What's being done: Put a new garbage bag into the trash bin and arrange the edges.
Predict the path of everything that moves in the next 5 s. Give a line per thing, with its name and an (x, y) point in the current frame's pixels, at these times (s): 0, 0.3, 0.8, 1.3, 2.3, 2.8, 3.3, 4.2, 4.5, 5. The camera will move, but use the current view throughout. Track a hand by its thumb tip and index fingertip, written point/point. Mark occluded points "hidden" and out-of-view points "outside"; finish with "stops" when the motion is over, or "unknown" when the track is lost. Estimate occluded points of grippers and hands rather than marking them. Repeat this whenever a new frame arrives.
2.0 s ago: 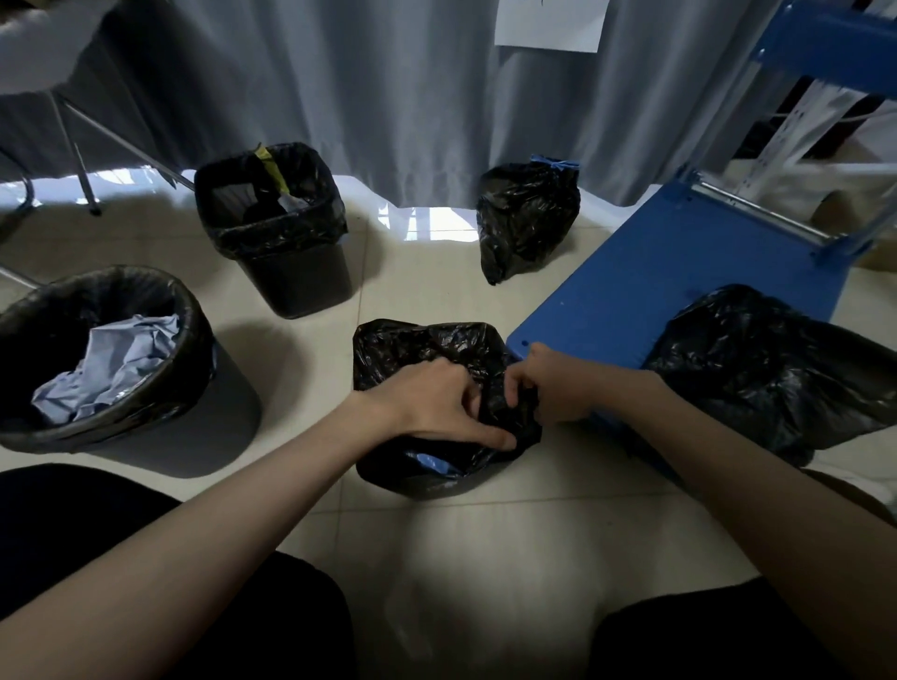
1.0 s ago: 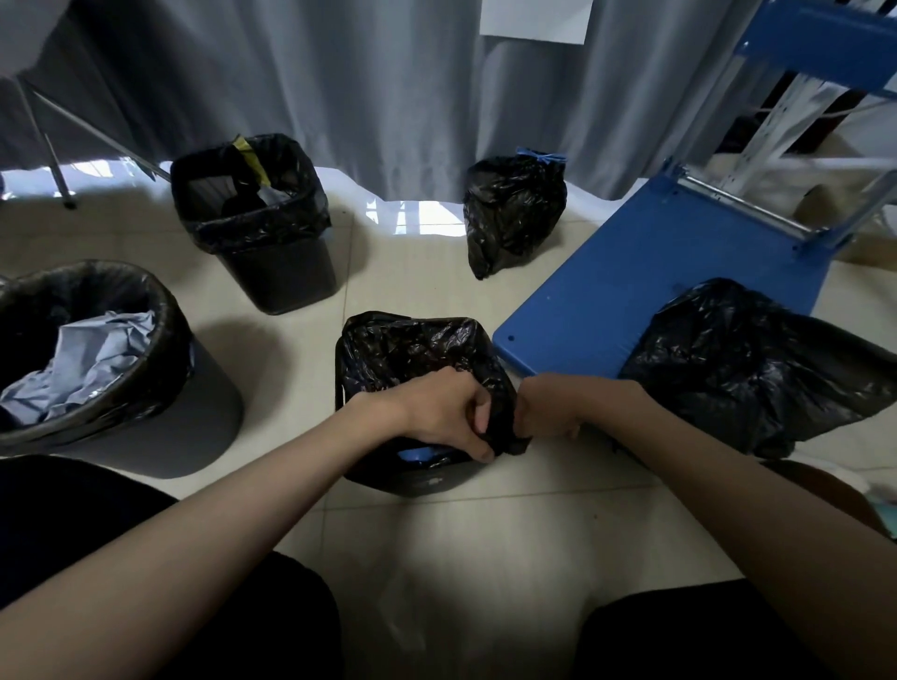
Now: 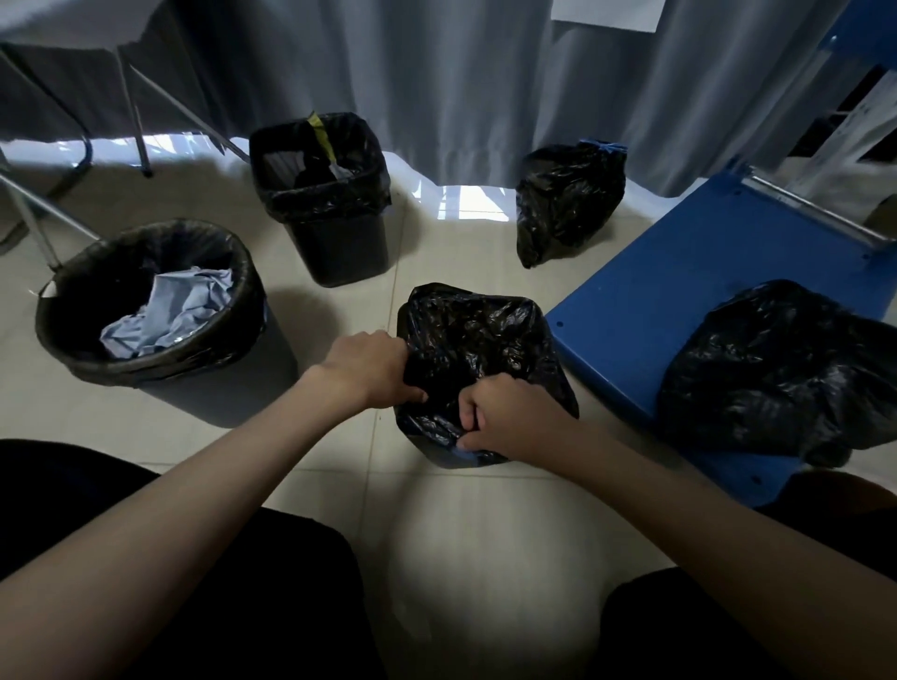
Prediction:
small rectangular gray trash bin: (469, 398) (466, 398) (464, 396) (470, 399) (470, 404) (476, 411) (475, 404) (484, 398) (479, 395) (451, 391)
empty black garbage bag: (476, 365) (474, 363) (470, 366) (474, 371) (474, 388) (482, 395) (476, 383) (488, 375) (483, 372) (451, 378)
left hand: (431, 390)/(404, 368) (394, 416)/(377, 406) (375, 413)/(359, 413) (387, 340)/(378, 359) (437, 434)/(443, 401) (496, 405)/(497, 352) (517, 460)/(495, 453) (526, 437)/(519, 437) (515, 434)/(509, 435) (546, 443)/(506, 434)
right hand: (463, 443)/(472, 429) (467, 436)/(475, 424) (498, 425)/(491, 418) (531, 426)/(515, 430) (483, 432)/(512, 410) (471, 447)/(494, 451) (545, 442)/(541, 432) (560, 428)/(568, 427) (577, 428)/(579, 433) (530, 417)/(528, 422)

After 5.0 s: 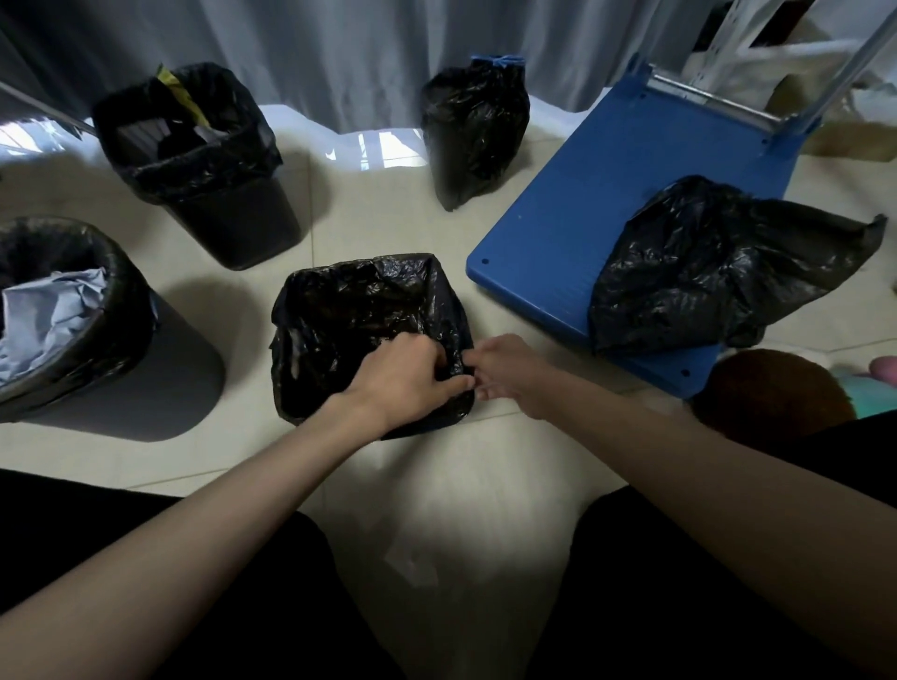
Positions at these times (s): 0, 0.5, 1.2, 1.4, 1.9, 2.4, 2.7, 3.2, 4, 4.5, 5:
small rectangular gray trash bin: (373, 351) (370, 362) (362, 363) (363, 365) (333, 372) (342, 380) (337, 382) (339, 379) (350, 371) (364, 369) (365, 373)
empty black garbage bag: (370, 336) (371, 348) (360, 352) (361, 354) (331, 361) (341, 371) (336, 374) (338, 371) (350, 359) (363, 356) (365, 365)
left hand: (476, 381)/(437, 382) (456, 412)/(418, 398) (432, 398)/(428, 382) (431, 401)/(424, 388) (448, 358)/(407, 365) (424, 401)/(402, 391) (424, 381)/(420, 378) (416, 386)/(416, 380) (420, 417)/(415, 402) (442, 391)/(407, 407) (341, 391)/(347, 362)
right hand: (461, 360)/(459, 365) (469, 326)/(462, 336) (468, 332)/(468, 330) (471, 334)/(467, 336) (436, 362)/(428, 365) (434, 317)/(427, 333) (442, 358)/(439, 341) (478, 369)/(472, 365) (446, 318)/(434, 316) (474, 304)/(468, 294) (398, 404)/(408, 395)

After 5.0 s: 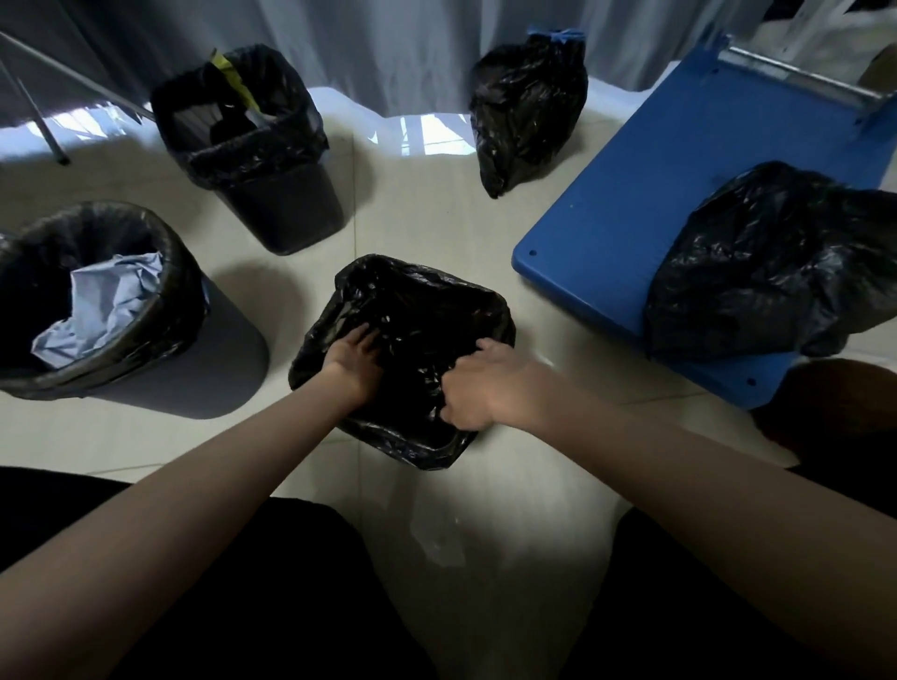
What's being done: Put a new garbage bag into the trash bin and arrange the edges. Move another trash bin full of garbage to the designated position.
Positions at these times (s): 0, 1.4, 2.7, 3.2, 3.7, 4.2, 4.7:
small rectangular gray trash bin: (406, 366) (383, 339) (280, 249) (274, 233) stops
empty black garbage bag: (406, 358) (379, 315) (268, 218) stops
round gray trash bin with white rim: (135, 327) (135, 327) (147, 327) (148, 323) (166, 365) (265, 384) (431, 354)
black drawstring bag of crumpled paper: (92, 301) (92, 301) (117, 309) (139, 298) (169, 344) (278, 365) (440, 342)
left hand: (381, 382)/(388, 353) (354, 381)/(301, 300) (175, 235)/(136, 198) (48, 355)/outside (9, 363)/outside (119, 345)/(119, 313) (333, 287)/(335, 276)
right hand: (440, 401)/(451, 391) (418, 384)/(426, 300) (273, 228)/(282, 180) (143, 293)/(164, 263) (187, 323)/(197, 295) (323, 328)/(326, 295) (522, 309)/(525, 276)

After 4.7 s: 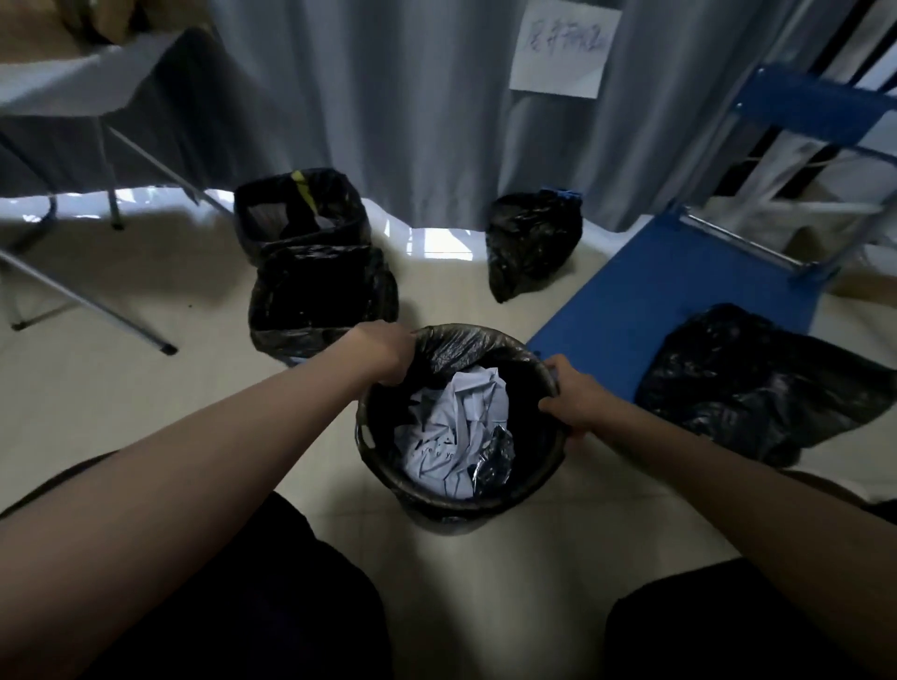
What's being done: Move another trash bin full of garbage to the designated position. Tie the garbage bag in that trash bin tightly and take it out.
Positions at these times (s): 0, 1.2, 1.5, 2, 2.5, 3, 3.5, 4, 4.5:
round gray trash bin with white rim: (458, 432) (515, 419) (515, 419) (515, 419) (513, 414) (510, 422) (509, 409) (507, 389) (507, 389)
black drawstring bag of crumpled paper: (460, 423) (527, 406) (523, 409) (533, 407) (534, 399) (526, 423) (523, 412) (527, 369) (544, 364)
left hand: (387, 366)/(387, 357) (482, 335)/(477, 335) (471, 327)/(472, 322) (521, 339)/(538, 324) (464, 302)/(459, 295) (446, 388)/(425, 370) (427, 358)/(432, 339) (432, 366)/(411, 340) (410, 315)/(415, 303)
right hand: (541, 400)/(543, 373) (548, 387)/(559, 389) (557, 351)/(567, 344) (546, 352)/(545, 345) (611, 333)/(606, 329) (585, 401)/(607, 395) (594, 384)/(598, 379) (597, 358)/(616, 350) (625, 326)/(635, 312)

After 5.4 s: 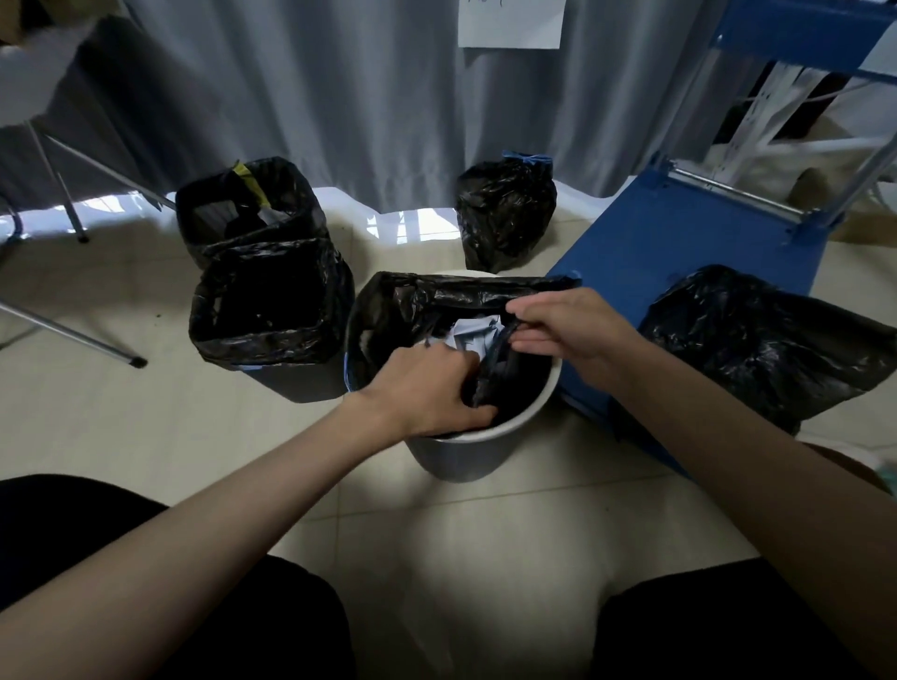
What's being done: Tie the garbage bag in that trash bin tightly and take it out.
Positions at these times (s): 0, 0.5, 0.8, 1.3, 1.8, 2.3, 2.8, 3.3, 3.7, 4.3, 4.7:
left hand: (498, 402)/(462, 380) (439, 418)/(445, 398) (420, 388)/(435, 397) (378, 310)/(343, 287) (448, 278)/(437, 251) (500, 265)/(504, 267) (530, 261)/(533, 238) (475, 319)/(471, 321) (465, 313)/(459, 316) (523, 310)/(515, 322) (506, 295)/(502, 309)
right hand: (518, 313)/(505, 311) (529, 350)/(553, 358) (544, 397)/(572, 404) (561, 323)/(579, 289) (542, 290)/(548, 296) (527, 323)/(542, 324) (518, 269)/(516, 282) (575, 235)/(555, 247) (514, 331)/(543, 337) (511, 340)/(527, 343) (508, 345)/(527, 354)

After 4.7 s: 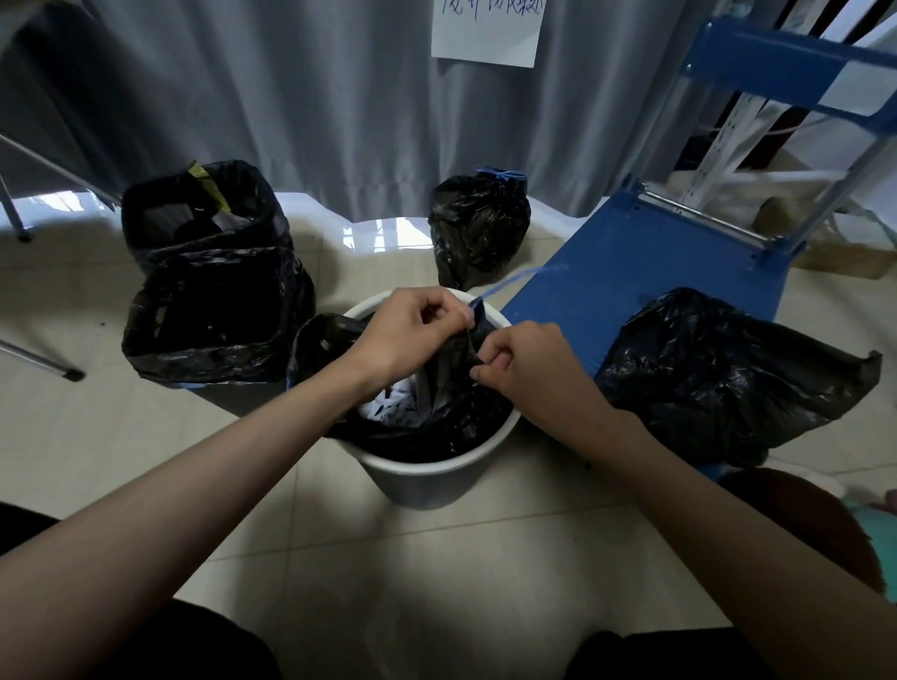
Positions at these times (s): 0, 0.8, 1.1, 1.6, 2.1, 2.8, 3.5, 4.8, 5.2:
black drawstring bag of crumpled paper: (415, 388) (407, 381) (407, 382) (409, 389) (401, 391) (392, 397) (412, 397) stops
left hand: (470, 315)/(466, 330) (352, 360)/(347, 367) (313, 415)/(346, 397) (352, 413)/(354, 405) (345, 381)/(347, 370) (357, 318)/(356, 319) (365, 375)/(363, 361) (401, 353)/(380, 364) (372, 376)/(388, 342)
right hand: (472, 369)/(490, 380) (389, 440)/(379, 436) (450, 403)/(445, 404) (398, 441)/(386, 408) (366, 399)/(370, 401) (355, 362)/(355, 355) (455, 280)/(439, 290) (385, 393)/(394, 378) (402, 358)/(391, 365)

